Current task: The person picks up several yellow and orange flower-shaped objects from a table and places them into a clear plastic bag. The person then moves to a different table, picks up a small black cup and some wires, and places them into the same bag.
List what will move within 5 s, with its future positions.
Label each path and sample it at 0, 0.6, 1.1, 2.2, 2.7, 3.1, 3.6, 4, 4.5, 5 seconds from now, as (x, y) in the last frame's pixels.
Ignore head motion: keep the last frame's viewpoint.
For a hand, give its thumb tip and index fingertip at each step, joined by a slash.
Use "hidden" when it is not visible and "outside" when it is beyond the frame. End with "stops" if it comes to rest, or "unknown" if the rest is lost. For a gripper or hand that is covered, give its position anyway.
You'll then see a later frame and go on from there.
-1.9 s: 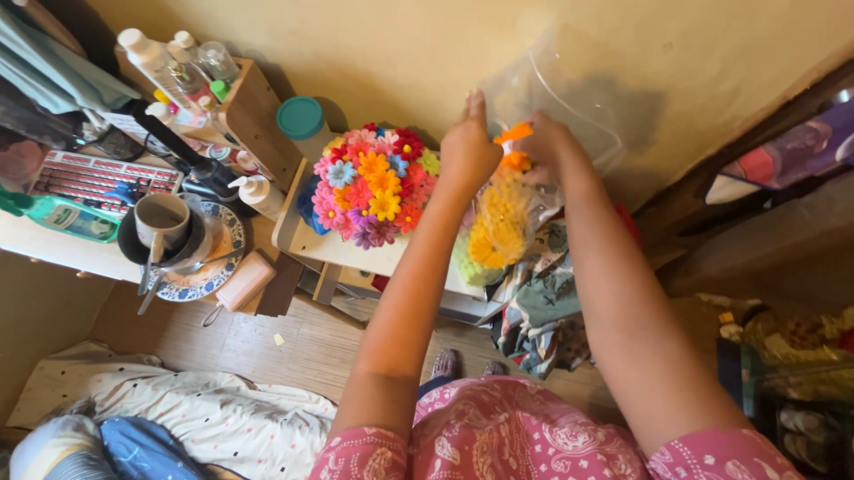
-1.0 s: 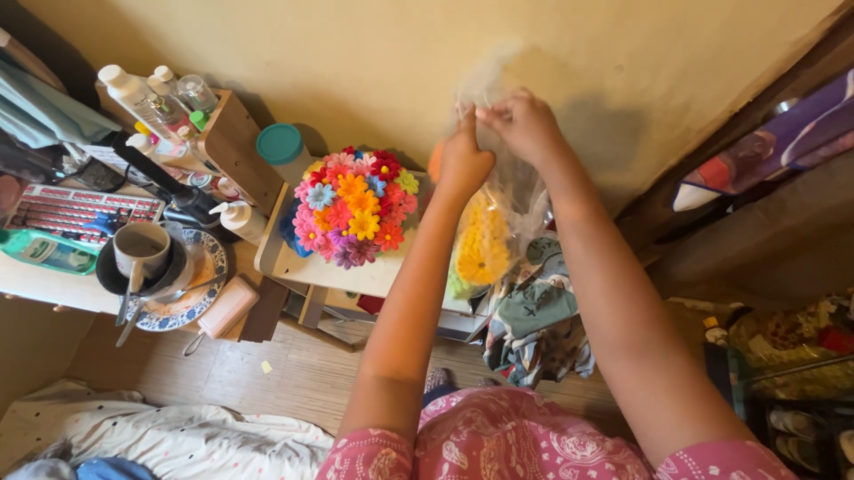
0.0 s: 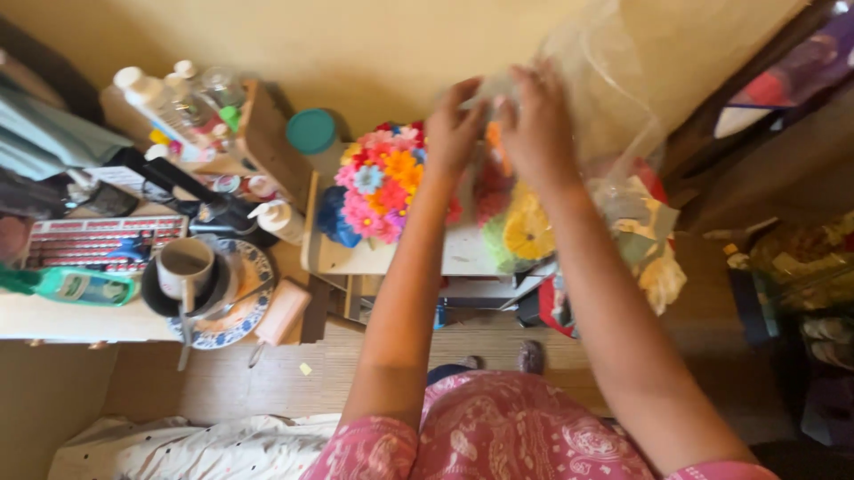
clear plastic bag of yellow flowers: (567, 167) (616, 181) stops
multicolored bouquet in green pot: (384, 181) (453, 156) (459, 164) (530, 210) stops
left hand: (485, 100)/(476, 79) (426, 166)/(410, 169) (439, 160)/(398, 140) outside outside outside outside outside outside outside
right hand: (503, 102)/(521, 69) (436, 199)/(450, 157) (459, 197)/(475, 152) outside outside outside outside outside outside outside

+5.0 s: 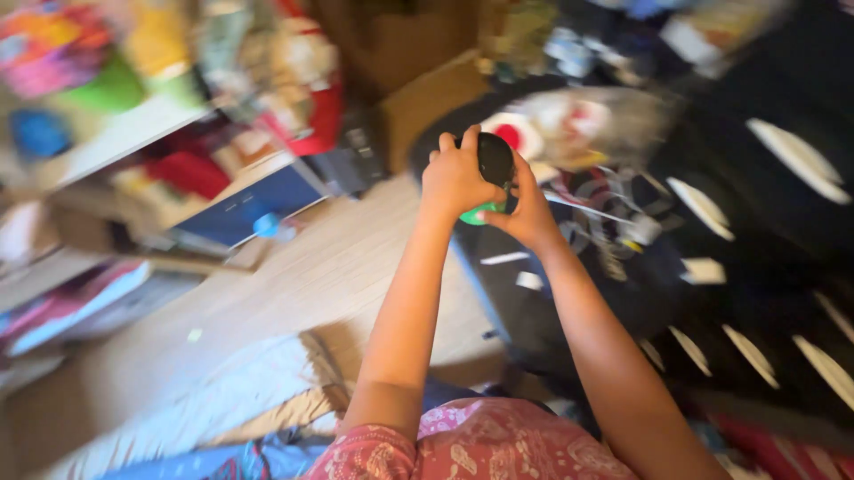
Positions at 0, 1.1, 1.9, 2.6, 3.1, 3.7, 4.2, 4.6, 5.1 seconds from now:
green cup: (480, 209) (115, 222) (75, 194) (60, 187) (39, 169) outside outside hidden hidden
small black cup: (490, 157) outside outside outside outside outside outside hidden hidden
left hand: (498, 196)/(477, 124) (75, 199)/(20, 197) (33, 188)/outside (63, 188)/(16, 177) (71, 176)/(38, 162) (20, 144)/outside (209, 101)/(181, 54) (442, 177)/(450, 147) (552, 228)/(560, 225)
right hand: (481, 215)/(510, 151) (80, 214)/(54, 169) (100, 189)/(91, 176) (84, 170)/(73, 153) (79, 178)/(74, 156) (24, 148)/outside (218, 103)/(214, 70) (448, 196)/(466, 177) (576, 251)/(588, 242)

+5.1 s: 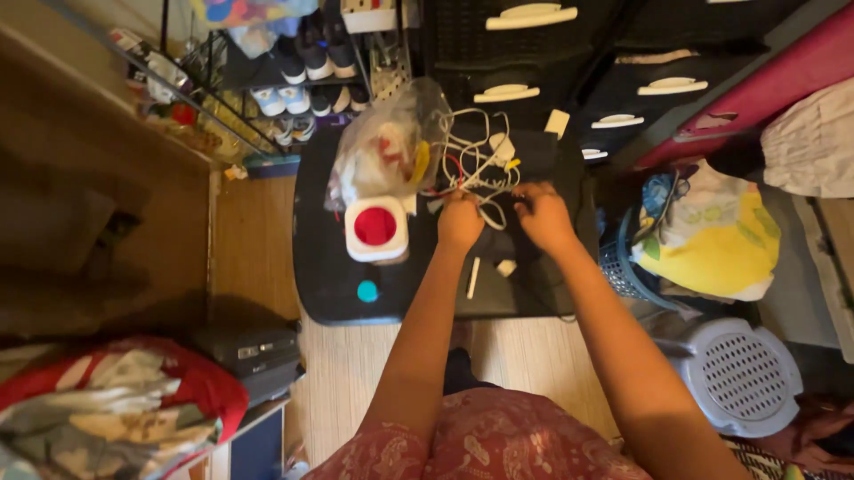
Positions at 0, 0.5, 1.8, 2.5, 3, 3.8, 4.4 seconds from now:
teal glue gun with black cord: hidden hidden (623, 238) (653, 224) (619, 230) (620, 309) (619, 319)
left hand: (473, 208)/(475, 199) (467, 198)/(462, 192) (603, 234)/(588, 232) (667, 192)/(667, 185) (606, 238)/(594, 248) (579, 280)/(584, 305) (599, 317)/(596, 301)
right hand: (520, 205)/(517, 190) (498, 186)/(490, 174) (632, 194)/(624, 177) (659, 163)/(650, 160) (674, 157)/(685, 131) (620, 237)/(635, 234) (630, 301)/(617, 292)

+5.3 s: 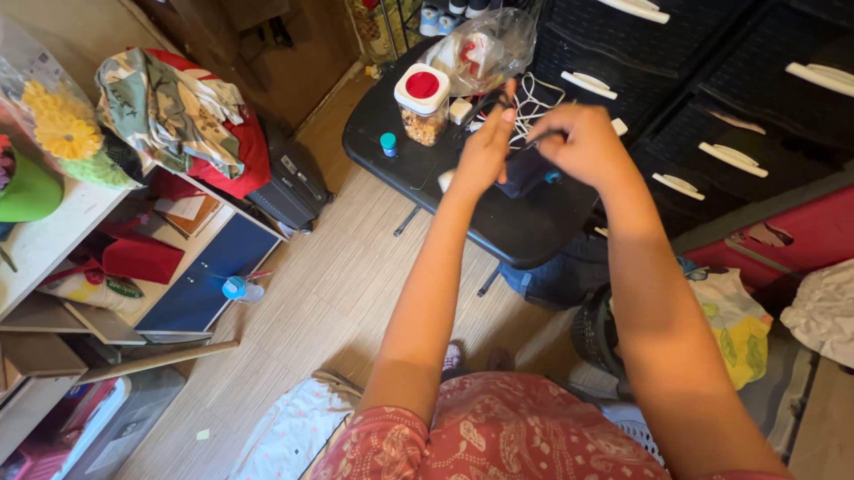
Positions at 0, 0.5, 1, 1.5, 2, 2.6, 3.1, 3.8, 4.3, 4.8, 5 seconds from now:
teal glue gun with black cord: (544, 173) (539, 186) (532, 278) (505, 185) (380, 257) (239, 300) (136, 384) outside outside outside outside
left hand: (511, 115)/(508, 88) (496, 107)/(542, 109) (517, 119)/(522, 128) (494, 160)/(490, 188) (354, 223)/(359, 221) (152, 336)/(163, 326) (25, 385)/outside outside outside outside outside
right hand: (546, 145)/(535, 139) (548, 171)/(547, 168) (525, 189)/(515, 178) (497, 162)/(503, 148) (348, 184)/(362, 197) (159, 274)/(190, 263) (31, 333)/(53, 344) outside outside outside outside

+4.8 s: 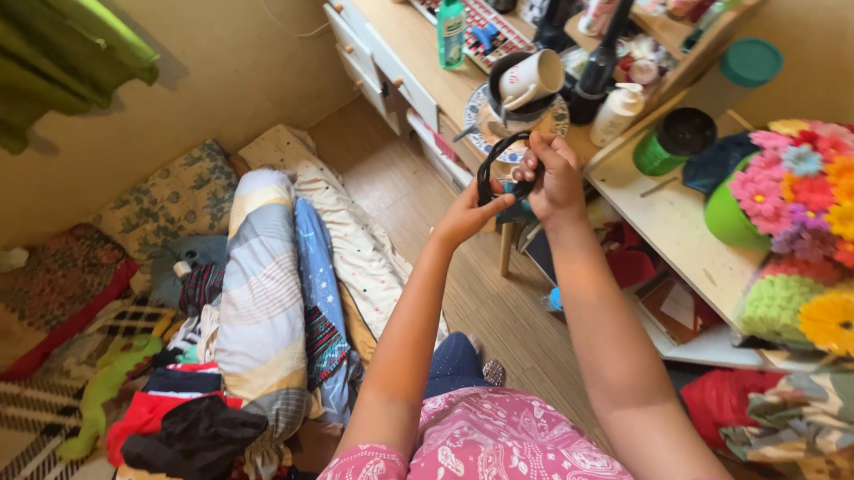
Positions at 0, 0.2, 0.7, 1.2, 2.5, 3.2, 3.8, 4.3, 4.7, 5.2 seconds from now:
teal glue gun with black cord: (515, 203) (481, 191) (416, 112) (414, 40) outside (524, 25) (524, 35) outside (460, 19) (478, 1)
green spray bottle: (451, 33) (451, 33) (451, 33) (460, 44) outside (566, 51) (566, 38) outside stops
left hand: (510, 200)/(498, 189) (486, 164)/(472, 159) (414, 70)/(398, 70) outside outside outside outside outside outside (468, 2)/(472, 8)
right hand: (538, 135)/(538, 144) (506, 101)/(503, 109) (435, 21)/(446, 9) outside outside (598, 3)/(598, 5) outside outside outside (477, 2)/outside

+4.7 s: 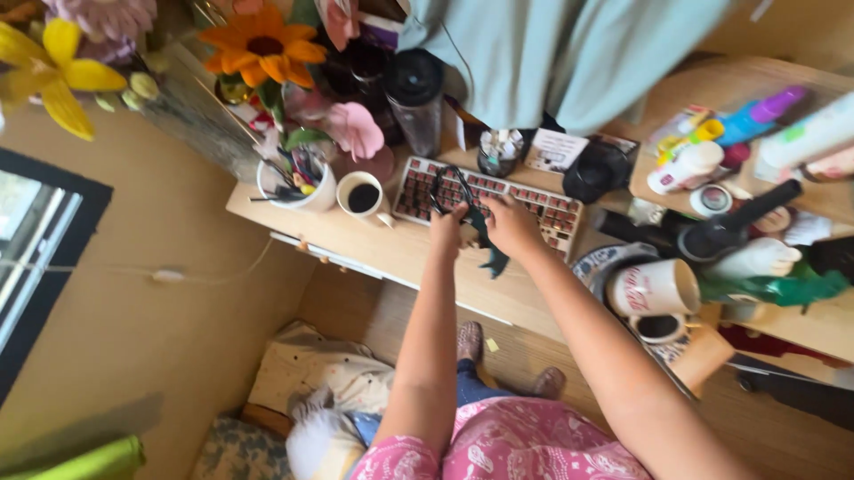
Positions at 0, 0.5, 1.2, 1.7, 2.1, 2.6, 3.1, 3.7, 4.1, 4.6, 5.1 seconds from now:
teal glue gun with black cord: (488, 243) (489, 208) (437, 212) stops
pink power bank with strap: (682, 337) (682, 337) (682, 337) (682, 337) (682, 337) (682, 337) (660, 297) (571, 271) (494, 248) (370, 211) (392, 178)
left hand: (464, 206)/(456, 202) (472, 205)/(477, 205) (509, 204)/(500, 213) (600, 324)/(608, 306) (587, 316)/(589, 293) (589, 311)/(570, 291) (578, 315)/(559, 297) (631, 293)/(624, 275) (574, 255)/(571, 211) (440, 197)/(427, 178) (458, 209)/(450, 171)
right hand: (490, 217)/(483, 200) (498, 219)/(490, 197) (565, 215)/(566, 208) (574, 295)/(581, 293) (563, 300)/(566, 298) (559, 299)/(565, 302) (552, 296)/(554, 302) (650, 287)/(656, 286) (588, 203)/(595, 204) (438, 169)/(439, 159) (445, 163)/(449, 152)

